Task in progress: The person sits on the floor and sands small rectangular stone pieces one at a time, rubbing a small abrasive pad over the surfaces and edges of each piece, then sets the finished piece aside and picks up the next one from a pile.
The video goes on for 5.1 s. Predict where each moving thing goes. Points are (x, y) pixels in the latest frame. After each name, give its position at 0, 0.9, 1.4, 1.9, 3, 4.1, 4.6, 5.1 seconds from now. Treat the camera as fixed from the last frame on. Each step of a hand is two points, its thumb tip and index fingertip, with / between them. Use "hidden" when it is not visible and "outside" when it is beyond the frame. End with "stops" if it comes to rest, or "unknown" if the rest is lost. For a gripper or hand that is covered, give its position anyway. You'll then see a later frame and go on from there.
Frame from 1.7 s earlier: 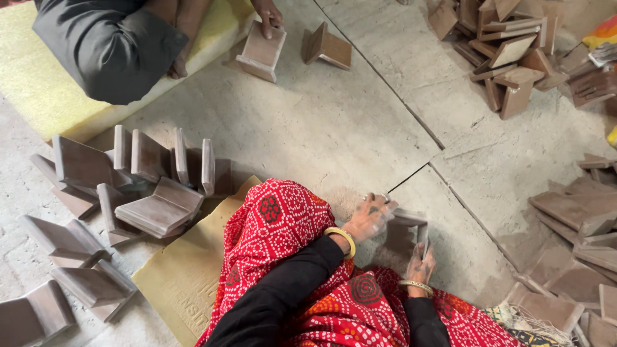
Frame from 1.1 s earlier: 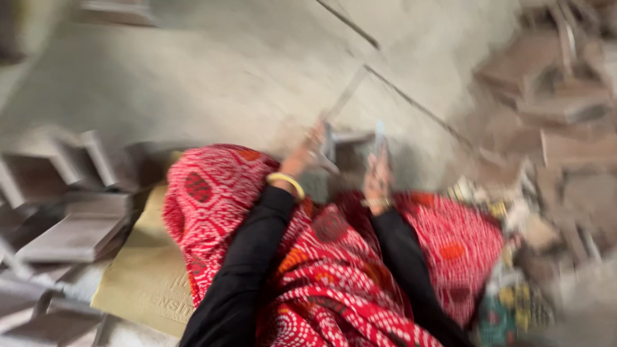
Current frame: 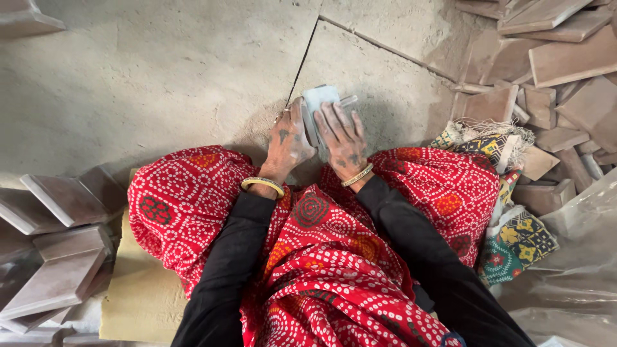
brown T-shaped stone piece: (326, 112) (325, 133) (309, 125) (315, 112) (332, 102) (331, 96) (318, 102) (320, 93)
light blue abrasive pad: (321, 104) (355, 104) (327, 98) (325, 82) (332, 76) (370, 70) (361, 93) (341, 68)
left hand: (307, 136)/(299, 99) (315, 134)/(307, 102) (314, 139)/(295, 102) (325, 127)/(307, 91) (342, 114)/(319, 78) (331, 123)/(306, 84) (320, 132)/(296, 93) (328, 116)/(293, 75)
right hand: (329, 139)/(317, 116) (350, 133)/(344, 109) (342, 130)/(332, 101) (339, 113)/(320, 88) (350, 105)/(332, 79) (360, 71)/(366, 82) (357, 99)/(362, 102) (340, 105)/(331, 78)

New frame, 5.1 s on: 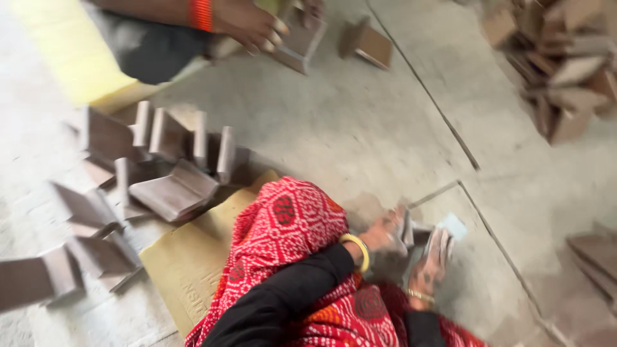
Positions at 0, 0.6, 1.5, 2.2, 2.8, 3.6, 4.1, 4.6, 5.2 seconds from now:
brown T-shaped stone piece: (413, 232) (414, 231) (390, 234) (391, 242) (393, 242) (410, 244) (414, 245) (410, 243) (403, 242)
light blue abrasive pad: (449, 231) (437, 222) (448, 240) (452, 246) (449, 249) (399, 244) (399, 248) (397, 251) (420, 286)
left hand: (406, 253)/(402, 204) (409, 255)/(405, 205) (378, 260)/(374, 206) (375, 264)/(380, 217) (373, 262)/(382, 218) (381, 223)/(389, 225) (378, 244)/(390, 220) (377, 250)/(391, 232) (387, 267)/(391, 224)
right hand: (427, 255)/(436, 231) (426, 251)/(429, 227) (421, 261)/(431, 238) (429, 266)/(430, 239) (433, 276)/(441, 257) (391, 269)/(392, 242) (385, 274)/(389, 246) (379, 272)/(386, 251) (409, 311)/(417, 292)

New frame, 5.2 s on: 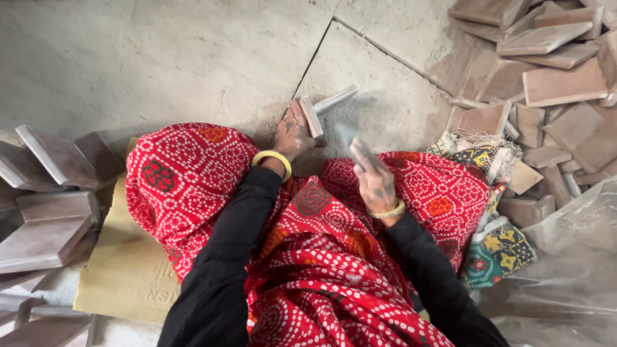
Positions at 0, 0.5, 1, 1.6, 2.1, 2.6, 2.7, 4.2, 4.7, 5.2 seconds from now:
light blue abrasive pad: (348, 138) (299, 89) (356, 130) (309, 123) (314, 122) (317, 127) (336, 145) (328, 86) (336, 106) (314, 112)
left hand: (320, 141)/(300, 101) (308, 140)/(303, 113) (320, 135)/(290, 101) (298, 123)/(284, 82) (297, 121)/(290, 89) (301, 125)/(287, 86) (297, 136)/(284, 86) (300, 101)/(293, 86) stops
right hand: (351, 164)/(348, 144) (291, 120)/(290, 95) (361, 157)/(360, 140) (309, 152)/(307, 130) (308, 146)/(304, 119) (316, 156)/(313, 133) (337, 158)/(333, 138) (337, 132)/(327, 114) (328, 137)/(329, 111) (326, 137)/(316, 114)

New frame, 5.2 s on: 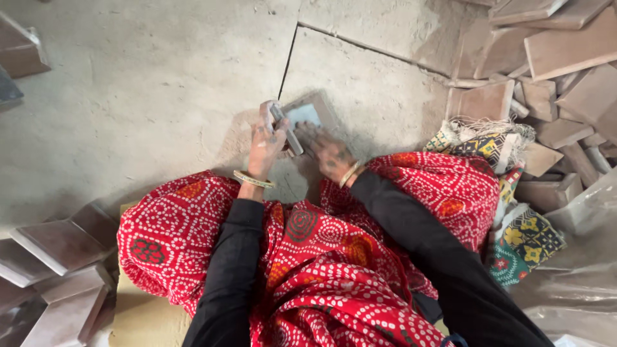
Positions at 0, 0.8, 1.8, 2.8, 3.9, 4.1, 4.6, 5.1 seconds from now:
left hand: (286, 120)/(277, 103) (272, 86)/(258, 66) outside (370, 102)/(382, 69) (327, 185)/(325, 179) (326, 188)/(324, 181) (324, 188)/(321, 179) (306, 127)/(300, 125)
right hand: (321, 142)/(305, 121) (317, 156)/(307, 134) (301, 160)/(301, 151) (301, 157)/(302, 146) (306, 149)/(300, 130) (306, 147)/(300, 129) (309, 148)/(303, 125) (316, 148)/(303, 129)

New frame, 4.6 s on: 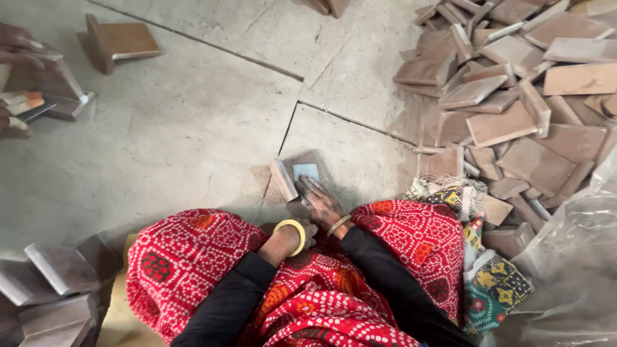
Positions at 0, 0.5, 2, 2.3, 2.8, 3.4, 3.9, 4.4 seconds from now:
light blue abrasive pad: (306, 174) (306, 174) (319, 177) (318, 163) (316, 167) (311, 151) (303, 180) (323, 156)
left hand: (314, 242)/(311, 234) (300, 183)/(295, 181) (300, 209)/(270, 155) (301, 209)/(271, 154) (302, 210)/(272, 156) (302, 214)/(272, 159) (298, 205)/(282, 158) (301, 204)/(275, 163)
right hand: (301, 202)/(297, 181) (308, 203)/(297, 185) (313, 198)/(311, 175) (313, 187)/(311, 167) (310, 189)/(307, 165) (305, 189)/(302, 162) (319, 204)/(304, 178) (321, 190)/(312, 166)

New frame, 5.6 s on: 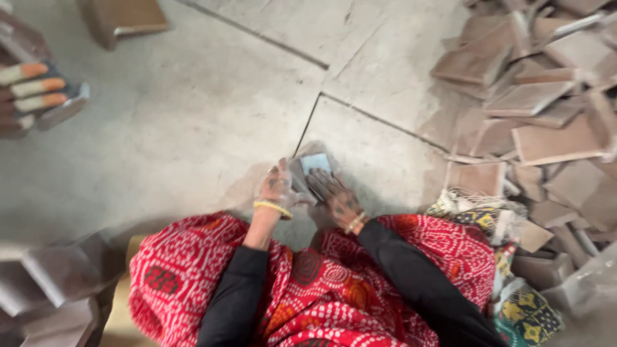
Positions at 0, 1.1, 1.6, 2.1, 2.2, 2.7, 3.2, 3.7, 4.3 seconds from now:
brown T-shaped stone piece: (306, 173) (311, 160) (311, 161) (301, 176) (304, 175) (298, 186) (309, 178) (306, 173) (309, 179)
light blue abrasive pad: (315, 166) (302, 138) (304, 133) (320, 144) (313, 167) (335, 167) (336, 149) (340, 151) (332, 160)
left hand: (312, 202)/(281, 159) (309, 178)/(291, 135) (316, 179)/(293, 140) (308, 197)/(282, 161) (307, 184)/(286, 160) (294, 190)/(290, 167) (303, 171)/(308, 161) (303, 173)/(299, 154) (311, 185)/(313, 169)
right hand: (320, 195)/(312, 170) (319, 174)/(306, 157) (317, 164)/(302, 144) (323, 173)/(315, 155) (317, 187)/(316, 164) (335, 195)/(339, 174) (326, 183)/(333, 157) (336, 174)/(341, 150) (327, 181)/(328, 158)

